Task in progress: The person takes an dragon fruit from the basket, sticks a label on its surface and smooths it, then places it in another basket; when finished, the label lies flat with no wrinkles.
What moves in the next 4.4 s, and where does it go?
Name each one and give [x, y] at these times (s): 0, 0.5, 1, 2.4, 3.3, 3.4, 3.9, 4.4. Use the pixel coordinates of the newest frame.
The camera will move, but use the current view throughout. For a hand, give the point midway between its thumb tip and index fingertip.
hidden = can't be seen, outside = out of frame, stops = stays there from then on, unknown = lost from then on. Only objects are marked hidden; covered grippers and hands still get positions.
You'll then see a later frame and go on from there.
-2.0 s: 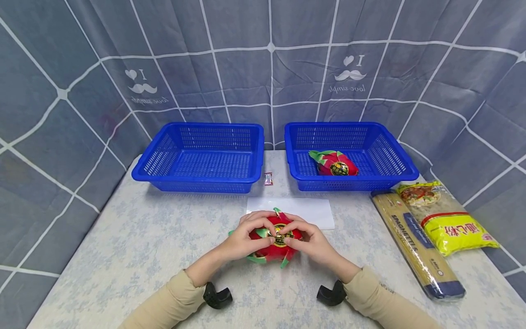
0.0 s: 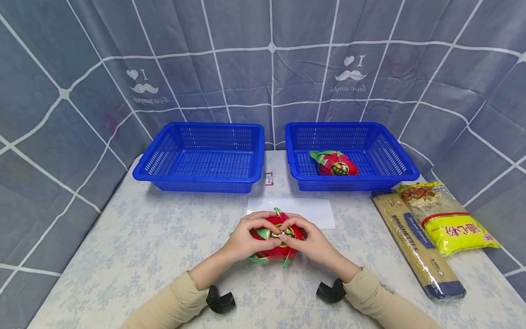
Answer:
red dragon fruit with round label: [275, 239] [275, 240] [275, 239] [275, 237] [275, 237] [277, 239] [346, 199] [382, 139]
left hand: [276, 239] [273, 240] [269, 243] [275, 237] [271, 226] [270, 223] [272, 191] [296, 182]
right hand: [278, 235] [282, 239] [288, 243] [283, 244] [283, 232] [287, 233] [364, 192] [394, 139]

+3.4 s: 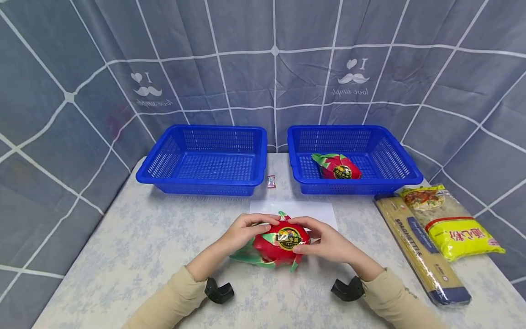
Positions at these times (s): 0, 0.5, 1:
red dragon fruit with round label: [279, 242] [349, 203] [385, 143]
left hand: [272, 226] [274, 194] [298, 186]
right hand: [289, 236] [367, 196] [397, 143]

